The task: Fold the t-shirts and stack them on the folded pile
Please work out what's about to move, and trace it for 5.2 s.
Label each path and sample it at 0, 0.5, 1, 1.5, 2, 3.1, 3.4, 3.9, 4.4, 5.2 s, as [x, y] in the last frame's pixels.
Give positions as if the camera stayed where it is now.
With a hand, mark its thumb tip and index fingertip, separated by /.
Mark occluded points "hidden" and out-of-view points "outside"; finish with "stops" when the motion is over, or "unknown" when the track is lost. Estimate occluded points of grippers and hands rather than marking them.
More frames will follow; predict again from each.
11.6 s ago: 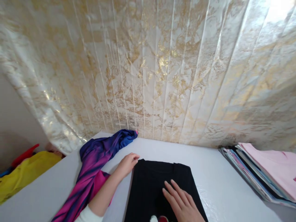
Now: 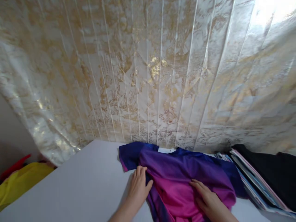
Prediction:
pink and navy gradient t-shirt: [180, 185] [171, 177] [170, 178] [166, 180] hidden [177, 181] [175, 181] [177, 174] [175, 171] [171, 205]
left hand: [148, 181]/[148, 170] [127, 157]/[134, 152] [147, 187]/[159, 178] [120, 184]/[131, 180] [112, 210]/[110, 215] [119, 170]/[116, 166] [117, 163]/[116, 167] [107, 159]/[106, 160] [103, 158]/[100, 159] outside
right hand: [199, 200]/[187, 183] [193, 172]/[184, 166] [176, 194]/[168, 193] [216, 197]/[214, 193] unknown

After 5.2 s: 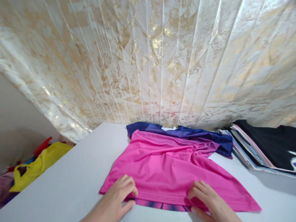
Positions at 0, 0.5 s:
left hand: [129, 201]/[134, 201] [140, 195]/[140, 200]
right hand: [192, 205]/[191, 206] [185, 201]/[186, 207]

